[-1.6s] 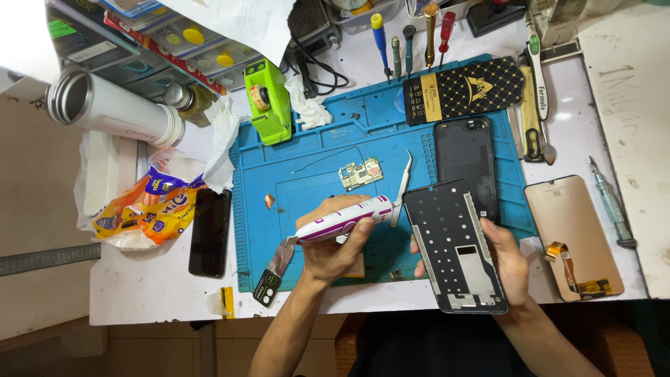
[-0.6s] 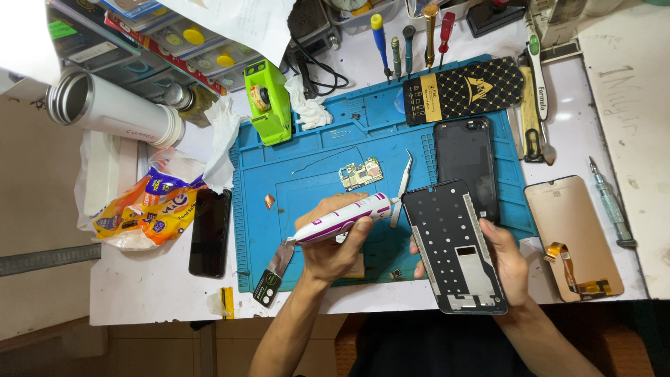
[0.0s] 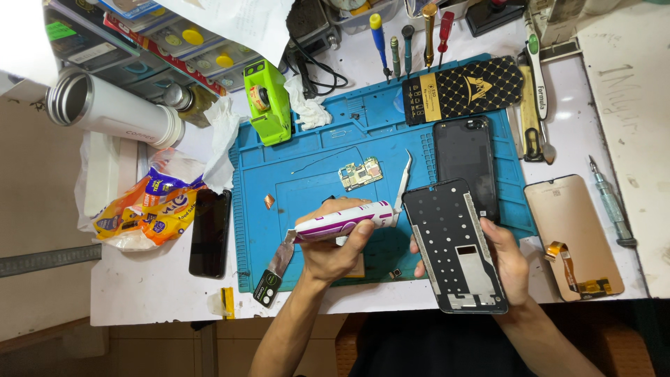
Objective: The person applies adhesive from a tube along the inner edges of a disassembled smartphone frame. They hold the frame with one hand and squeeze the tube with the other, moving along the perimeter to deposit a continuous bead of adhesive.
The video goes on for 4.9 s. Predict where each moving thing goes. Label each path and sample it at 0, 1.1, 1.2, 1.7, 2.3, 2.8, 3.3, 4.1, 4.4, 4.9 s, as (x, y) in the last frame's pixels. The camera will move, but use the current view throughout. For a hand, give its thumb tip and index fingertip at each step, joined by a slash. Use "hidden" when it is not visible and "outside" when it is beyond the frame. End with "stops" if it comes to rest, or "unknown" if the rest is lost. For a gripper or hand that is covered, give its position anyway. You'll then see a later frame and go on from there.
white and purple adhesive tube: (344, 221) (360, 213) (362, 214) (370, 219) stops
black and silver smartphone frame: (455, 247) (462, 207) (464, 209) (465, 200) stops
left hand: (369, 223)/(366, 208) (387, 224)/(389, 208) (387, 225)/(390, 208) (396, 228)/(397, 213) stops
right hand: (485, 218)/(422, 219) (501, 202)/(446, 184) (502, 208)/(447, 190) (505, 201)/(463, 176) (505, 201)/(467, 177) (504, 201)/(467, 178) (503, 201)/(467, 179) (503, 200)/(464, 180) (502, 201)/(463, 184) (504, 201)/(462, 187)

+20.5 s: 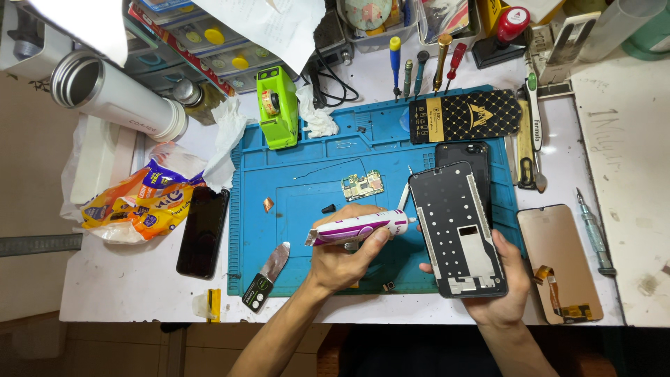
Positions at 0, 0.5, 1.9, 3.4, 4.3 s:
white and purple adhesive tube: (358, 227) (358, 226) (354, 224) (355, 224) (330, 214)
left hand: (386, 231)/(384, 215) (384, 227)/(386, 214) (384, 223)/(384, 210) (383, 224)/(384, 211) (357, 222)/(363, 203)
right hand: (499, 232)/(456, 212) (500, 233)/(458, 214) (498, 232)/(455, 214) (498, 233)/(455, 212) (501, 220)/(443, 195)

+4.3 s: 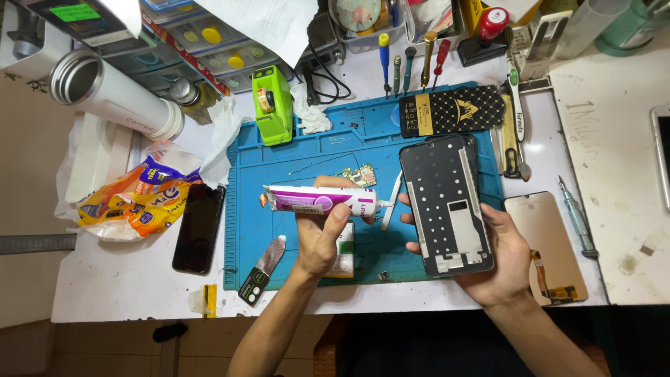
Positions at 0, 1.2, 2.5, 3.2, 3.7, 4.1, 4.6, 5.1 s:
white and purple adhesive tube: (322, 201) (384, 301) (381, 298) (360, 296) (330, 238) (352, 247) (366, 250) (369, 249)
black and silver smartphone frame: (446, 206) (462, 197) (462, 194) (465, 191) (466, 170) (453, 176) (457, 173) (459, 172)
left hand: (348, 207)/(354, 191) (412, 291)/(402, 266) (410, 282)/(397, 264) (388, 281)/(383, 264) (360, 246)/(367, 206) (384, 246)/(387, 225) (400, 250)/(401, 231) (404, 248)/(404, 231)
right hand: (484, 203)/(429, 183) (503, 191)/(439, 167) (502, 190)/(437, 167) (507, 187)/(443, 161) (511, 158)/(438, 133) (491, 155)/(424, 150) (498, 160)/(423, 156) (503, 160)/(423, 156)

